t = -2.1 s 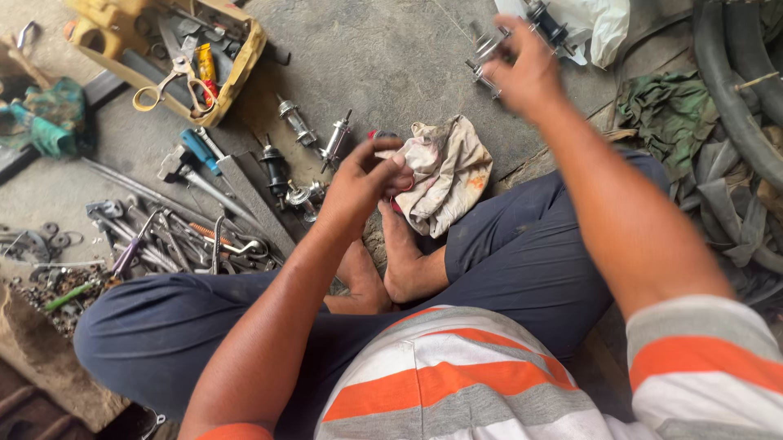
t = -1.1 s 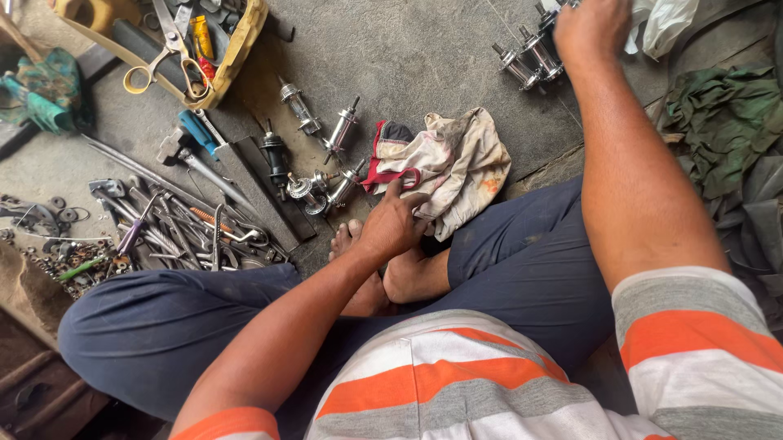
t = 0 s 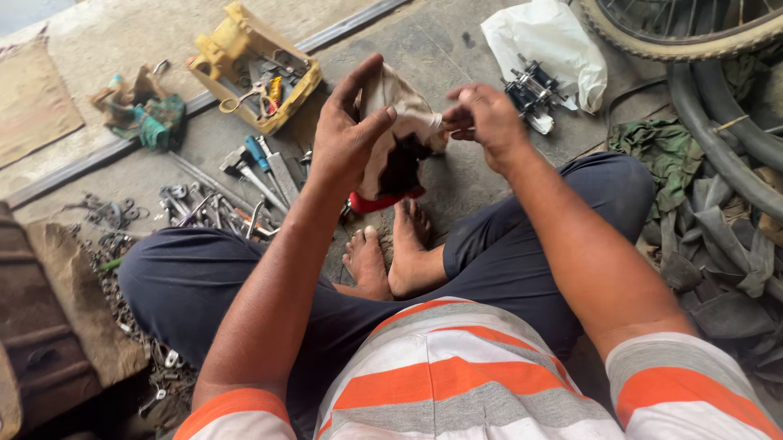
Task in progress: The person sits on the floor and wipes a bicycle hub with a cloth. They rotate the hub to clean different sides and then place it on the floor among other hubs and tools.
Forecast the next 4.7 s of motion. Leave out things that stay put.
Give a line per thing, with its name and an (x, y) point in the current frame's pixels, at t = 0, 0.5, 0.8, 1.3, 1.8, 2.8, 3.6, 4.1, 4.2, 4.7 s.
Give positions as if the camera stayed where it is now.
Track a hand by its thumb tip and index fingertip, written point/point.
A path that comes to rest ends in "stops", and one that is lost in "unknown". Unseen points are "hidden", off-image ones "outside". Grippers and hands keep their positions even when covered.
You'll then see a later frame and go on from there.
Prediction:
stained white cloth with red trim: (398, 137) (387, 95) (418, 85) (446, 93) (461, 86) (546, 135) (497, 167) (498, 171) stops
left hand: (395, 116)/(380, 57) (371, 60)/(352, 10) (393, 7)/(390, 0) (424, 40)/(416, 15) (489, 136)/(446, 66) (535, 219)/(548, 211) (494, 283)/(521, 260) (484, 296)/(499, 292) (484, 302)/(499, 301) (354, 176)/(340, 178)
right hand: (462, 96)/(448, 101) (429, 252)/(451, 246) (435, 264)/(460, 258) (438, 176)/(505, 144) (528, 37)/(525, 32) (603, 56)/(596, 25) (471, 118)/(460, 95) (469, 119)/(460, 96) (467, 121)/(459, 98) (474, 116)/(470, 90)

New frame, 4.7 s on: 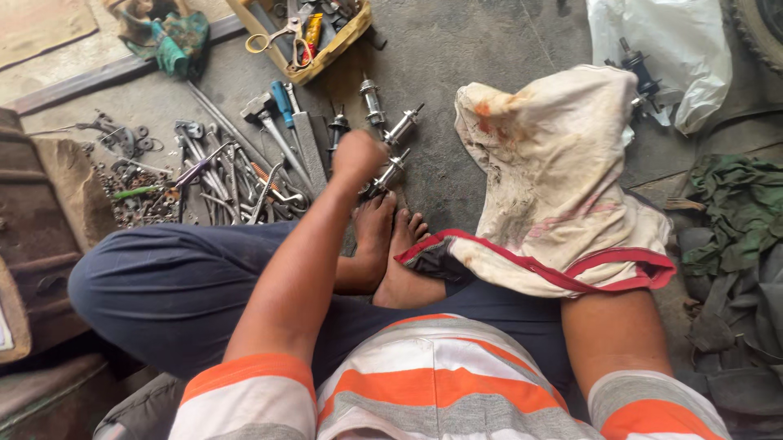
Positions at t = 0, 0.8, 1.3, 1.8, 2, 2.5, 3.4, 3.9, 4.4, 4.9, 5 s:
stained white cloth with red trim: (553, 183) (554, 156) (543, 199) (530, 253) (529, 248) (531, 252) (542, 253) (547, 243) (529, 218) (489, 209) (482, 203)
silver bicycle hub: (372, 103) (391, 88) (416, 126) (428, 188) (442, 199) (445, 204) (447, 191) (472, 199) (467, 192) (432, 173) (427, 160)
left hand: (385, 144)/(369, 143) (387, 110)/(381, 101) (432, 178)/(429, 155) (422, 206)/(428, 188) (427, 187)/(442, 168) (434, 188)/(456, 158) (441, 203)/(451, 159) (457, 182)/(471, 150) (460, 223)/(470, 207) (440, 185)/(429, 188) (422, 169)/(416, 159)
right hand: (539, 109)/(543, 75) (509, 113)/(512, 81) (454, 179)/(444, 148) (435, 235)/(431, 214) (450, 238)/(440, 212) (441, 238)/(434, 217) (450, 230)/(452, 211) (456, 201)/(454, 189) (462, 192)/(452, 155) (438, 187)/(429, 162) (439, 195)/(428, 165)

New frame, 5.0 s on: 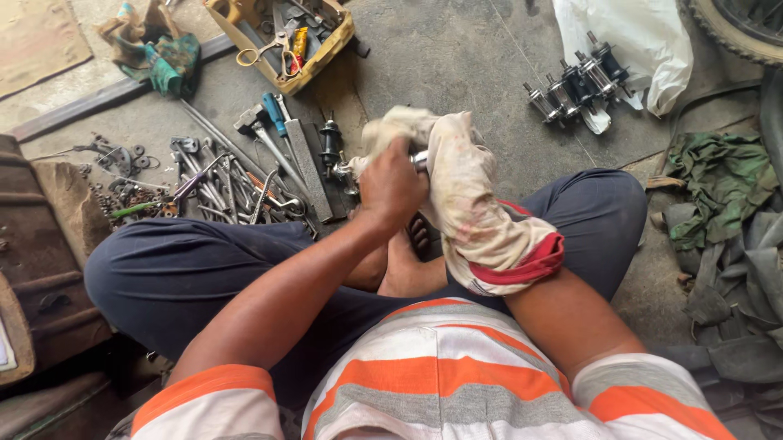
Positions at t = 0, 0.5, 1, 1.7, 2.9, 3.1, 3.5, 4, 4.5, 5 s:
stained white cloth with red trim: (475, 202) (523, 222) (502, 212) (505, 223) (502, 224) (496, 233) (502, 218) (485, 234) (500, 224) (507, 214)
silver bicycle hub: (418, 160) (453, 209) (423, 154) (433, 188) (424, 186) (421, 184) (420, 187) (418, 191) (434, 203) (450, 216)
left hand: (415, 170)/(409, 161) (444, 239)/(430, 239) (405, 170)/(400, 156) (413, 179)/(416, 175) (425, 204)/(416, 198) (420, 201)/(417, 190) (424, 182)/(426, 176) (416, 202)/(406, 198) (430, 210)/(432, 184) (429, 208)/(432, 196)
right hand: (433, 195)/(421, 167) (454, 217)/(434, 177) (433, 186)/(437, 185) (450, 224)/(450, 215) (436, 174)/(443, 153) (438, 179)/(446, 166) (443, 211)/(444, 190) (429, 186)/(427, 170) (437, 209)/(440, 184) (444, 221)/(438, 208)

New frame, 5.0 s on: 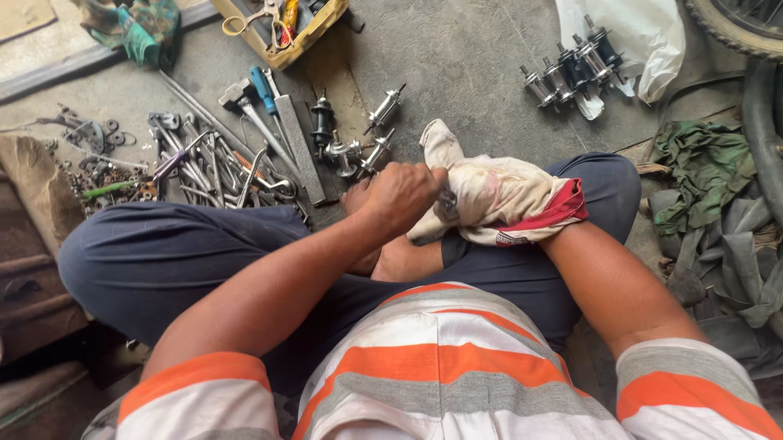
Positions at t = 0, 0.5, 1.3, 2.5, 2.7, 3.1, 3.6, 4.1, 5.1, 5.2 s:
stained white cloth with red trim: (502, 196) (511, 183) (492, 203) (478, 202) (471, 196) (478, 210) (465, 217) (464, 225) (476, 214) (487, 216)
silver bicycle hub: (443, 198) (431, 160) (424, 177) hidden hidden hidden hidden hidden hidden hidden
left hand: (420, 190)/(424, 178) (426, 194)/(411, 152) (425, 205)/(418, 170) (421, 220)/(415, 204) (418, 217)/(411, 208) (416, 196)/(412, 195) (407, 202)/(407, 193) (401, 217)/(395, 208) (415, 187)/(416, 187) (419, 182)/(420, 181)
right hand: (438, 204)/(432, 190) (455, 169)/(452, 145) (444, 181)/(442, 171) (434, 217)/(438, 194) (430, 213)/(434, 191) (418, 232)/(415, 208) (412, 245)/(411, 219) (412, 246)/(409, 220) (422, 235)/(418, 208) (432, 235)/(424, 209)

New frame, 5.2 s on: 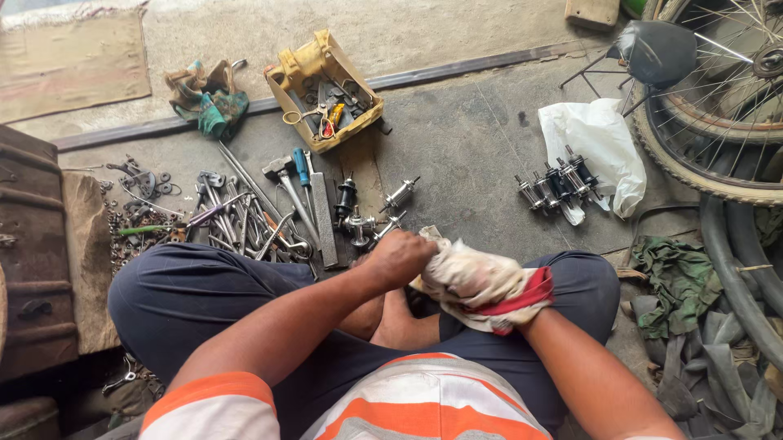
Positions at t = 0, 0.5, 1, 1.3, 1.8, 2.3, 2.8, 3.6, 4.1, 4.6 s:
stained white cloth with red trim: (481, 285) (467, 287) (477, 288) (467, 286) (478, 292) (480, 291) (465, 290) (466, 288) (479, 279) (482, 295)
silver bicycle hub: hidden hidden hidden hidden hidden hidden hidden hidden (424, 251) (449, 260)
left hand: (422, 255)/(422, 255) (411, 279)/(407, 270) (420, 256)/(422, 252) (412, 267)/(412, 261) (418, 260)/(416, 258) (424, 258)/(424, 256) (408, 265)/(412, 263) (416, 258)/(416, 256) (415, 260)/(417, 251) (437, 241)/(434, 237)
right hand: (432, 297)/(427, 274) (420, 306)/(417, 280) (435, 300)/(429, 276) (424, 303)/(421, 278) (429, 300)/(422, 273) (431, 295)/(420, 270) (411, 299)/(407, 274) (426, 292)/(416, 261) (433, 285)/(428, 253) (435, 287)/(443, 258)

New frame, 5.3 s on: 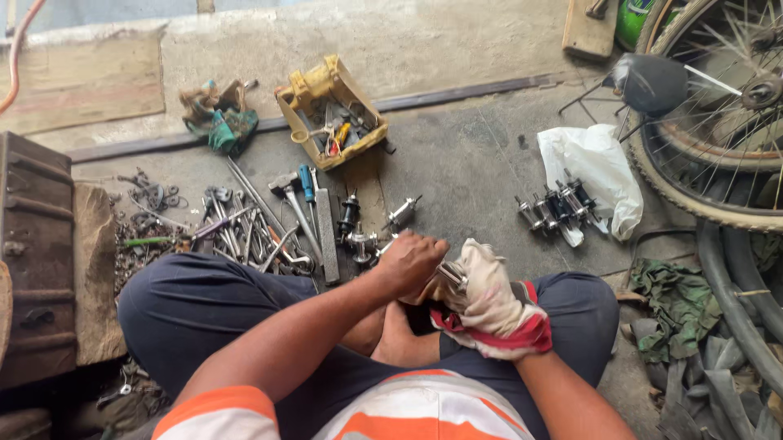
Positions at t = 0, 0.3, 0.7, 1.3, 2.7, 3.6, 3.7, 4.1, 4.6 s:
stained white cloth with red trim: (487, 306) (478, 293) (485, 304) (482, 304) (482, 285) (477, 304) (478, 302) (462, 305) (462, 304)
silver bicycle hub: (449, 273) (426, 292) (435, 281) (434, 281) (411, 217) (435, 281) (434, 281) hidden hidden
left hand: (434, 270)/(431, 258) (412, 302)/(411, 298) (423, 298)/(421, 284) (420, 294)/(418, 281) (419, 247)/(405, 244) (423, 294)/(438, 240) (433, 297)/(440, 242) (407, 288)/(402, 280) (417, 310)/(403, 301)
right hand: (445, 275)/(444, 266) (436, 301)/(436, 287) (435, 299)/(439, 280) (435, 296)/(434, 274) (450, 268)/(449, 253) (426, 293)/(419, 271) (430, 294)/(426, 277) (420, 309)/(418, 291) (421, 308)/(423, 288)

